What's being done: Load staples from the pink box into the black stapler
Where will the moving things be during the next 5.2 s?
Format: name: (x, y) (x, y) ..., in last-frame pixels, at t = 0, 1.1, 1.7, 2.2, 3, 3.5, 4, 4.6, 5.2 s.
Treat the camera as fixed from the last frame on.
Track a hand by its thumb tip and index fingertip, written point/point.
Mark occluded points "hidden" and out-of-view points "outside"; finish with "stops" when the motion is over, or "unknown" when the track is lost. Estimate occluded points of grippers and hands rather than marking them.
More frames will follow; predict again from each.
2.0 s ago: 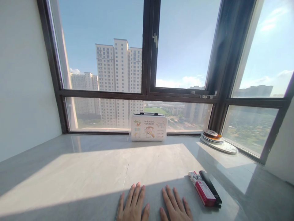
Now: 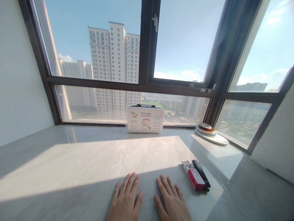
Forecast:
black stapler: (201, 174) (201, 174) (201, 174) (170, 173) (162, 180) (161, 179) (170, 185) (149, 181) (159, 181)
pink staple box with red logo: (195, 184) (195, 184) (195, 184) (162, 187) (135, 182) (135, 182) (138, 182) (147, 204) (145, 198)
pink staple box with white label: (197, 177) (197, 177) (197, 177) (163, 176) (123, 167) (109, 186) stops
pink staple box with white label: (195, 181) (195, 181) (195, 181) (162, 184) (124, 171) (122, 169) stops
small white printed box: (187, 166) (187, 166) (187, 166) (162, 164) (143, 164) stops
right hand: (156, 195)/(157, 179) (157, 193)/(157, 179) (205, 167)/(203, 166) (170, 170)/(167, 176) (162, 177)/(159, 176) (162, 177)/(161, 175) (172, 183)/(171, 177) (147, 184)/(146, 177) (180, 177)/(178, 180)

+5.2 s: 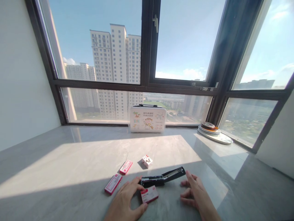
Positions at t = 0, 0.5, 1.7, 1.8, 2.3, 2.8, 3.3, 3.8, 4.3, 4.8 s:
black stapler: (162, 179) (161, 180) (164, 179) (164, 179) (161, 181) (161, 181) (154, 181) (153, 177) stops
pink staple box with red logo: (149, 195) (153, 196) (143, 196) (143, 197) (154, 198) (155, 198) (157, 196) (138, 192) (120, 187) (127, 180)
left hand: (143, 206)/(145, 191) (142, 208)/(144, 195) (141, 206)/(144, 193) (142, 206)/(144, 193) (139, 197)/(137, 199) (149, 194)/(150, 196) (150, 193)/(151, 193) (158, 205)/(158, 201) (123, 186)/(121, 184) (131, 180)/(134, 163)
right hand: (183, 174)/(181, 178) (161, 187)/(164, 196) (142, 179)/(143, 180) (141, 178)/(142, 180) (162, 188)/(165, 198) (173, 185)/(178, 194) (155, 172)/(158, 170) (151, 180)/(154, 176) (151, 179)/(156, 176) (153, 179)/(157, 176)

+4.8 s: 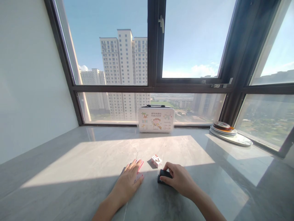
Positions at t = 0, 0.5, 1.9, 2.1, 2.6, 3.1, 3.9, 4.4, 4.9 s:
black stapler: (164, 176) (170, 168) (129, 170) (128, 174) stops
pink staple box with red logo: (138, 177) hidden hidden (119, 182) stops
pink staple box with white label: (139, 164) hidden hidden (117, 167) stops
small white printed box: (157, 161) (158, 160) (123, 163) (123, 167) stops
left hand: (142, 177)/(144, 162) (159, 171)/(156, 157) (128, 176)/(131, 163) (157, 182)/(159, 168) (161, 185)/(159, 170) (161, 184)/(159, 170) unknown
right hand: (164, 178)/(167, 175) (164, 158)/(168, 159) (151, 167)/(150, 164) (167, 177)/(165, 167) (167, 187)/(166, 171) unknown

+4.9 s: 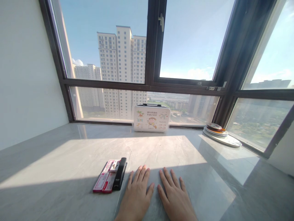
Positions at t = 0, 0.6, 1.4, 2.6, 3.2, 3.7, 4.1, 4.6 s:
black stapler: (120, 174) (120, 174) (120, 174) (120, 174) (141, 174) (156, 175) (161, 176) (161, 176)
pink staple box with red logo: (109, 183) (109, 183) (109, 183) (109, 183) (109, 183) (109, 183) (109, 183) (147, 208)

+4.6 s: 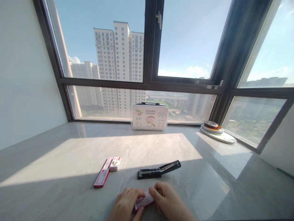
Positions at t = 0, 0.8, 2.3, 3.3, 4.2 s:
black stapler: (158, 172) (158, 172) (150, 174) (150, 175) (149, 176)
pink staple box with red logo: (145, 200) (146, 190) (153, 194) stops
left hand: (141, 207)/(145, 200) (142, 197)/(144, 180) (142, 182)/(141, 176) (142, 176)/(143, 172) (143, 177)/(144, 177)
right hand: (151, 188)/(154, 200) (152, 186)/(148, 187) (147, 173)/(144, 175) (147, 170)/(148, 176) (147, 176)/(146, 176)

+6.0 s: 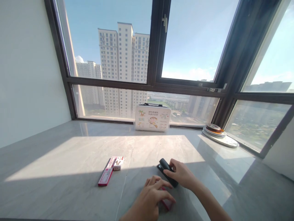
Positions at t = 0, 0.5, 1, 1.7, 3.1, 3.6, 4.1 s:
black stapler: (168, 173) (166, 182) (159, 180) (160, 180) (160, 178) (161, 178) (162, 181)
pink staple box with red logo: (166, 200) (149, 188) (157, 191) (157, 191) (157, 191) (157, 191) (157, 195)
pink staple box with white label: (105, 177) (105, 177) (122, 179) (147, 182) (155, 193) stops
pink staple box with white label: (112, 163) (112, 163) (112, 163) (112, 163) (154, 181) stops
left hand: (156, 202)/(174, 199) (149, 202)/(150, 179) unknown
right hand: (166, 171)/(171, 170) (167, 176)/(162, 179) (168, 173)/(164, 172) (160, 181)/(159, 174) (160, 181)/(158, 177) (161, 185)/(158, 175) (158, 199)/(158, 176)

